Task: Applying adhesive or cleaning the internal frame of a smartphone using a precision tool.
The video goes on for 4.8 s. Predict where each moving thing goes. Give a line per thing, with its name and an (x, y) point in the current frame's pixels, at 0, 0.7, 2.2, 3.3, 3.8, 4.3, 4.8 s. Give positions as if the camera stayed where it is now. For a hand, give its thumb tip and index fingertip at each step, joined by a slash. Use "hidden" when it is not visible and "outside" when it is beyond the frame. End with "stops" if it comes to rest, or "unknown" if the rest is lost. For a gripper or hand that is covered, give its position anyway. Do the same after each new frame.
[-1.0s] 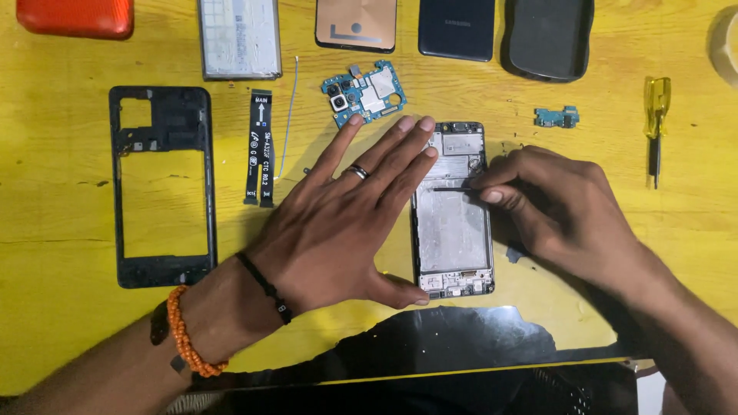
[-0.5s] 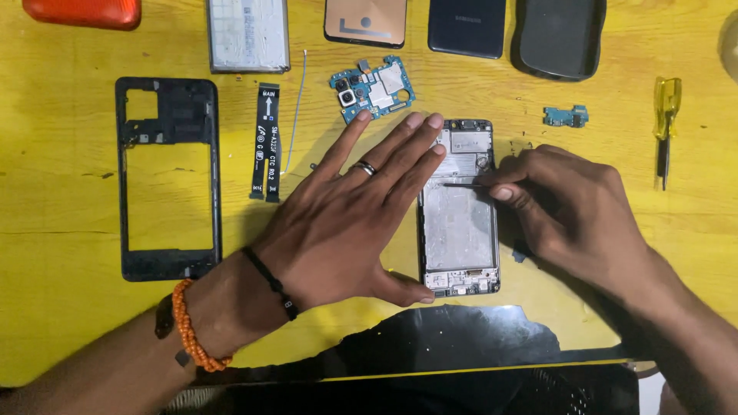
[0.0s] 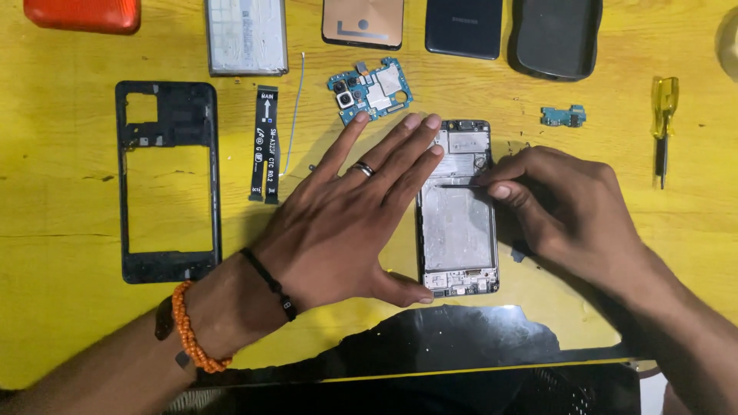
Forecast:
thin metal precision tool: (466, 187) (464, 185) (474, 189) (464, 203) (459, 187) (459, 189) (452, 178)
right hand: (494, 191)/(486, 186) (489, 187)/(480, 183) (510, 175)/(486, 184) (542, 208)/(481, 200) (510, 189)/(479, 180) (502, 198)/(477, 174) (481, 165)/(470, 160)

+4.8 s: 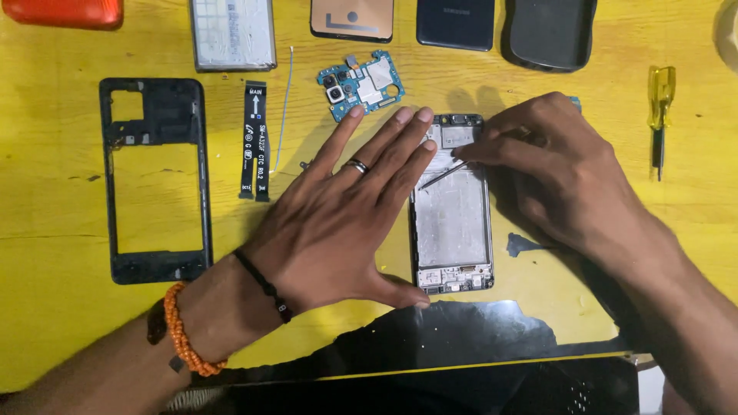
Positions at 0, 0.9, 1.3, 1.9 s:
right hand: (477, 160)/(465, 154) (485, 165)/(459, 158) (489, 177)/(468, 168) (504, 161)/(462, 163)

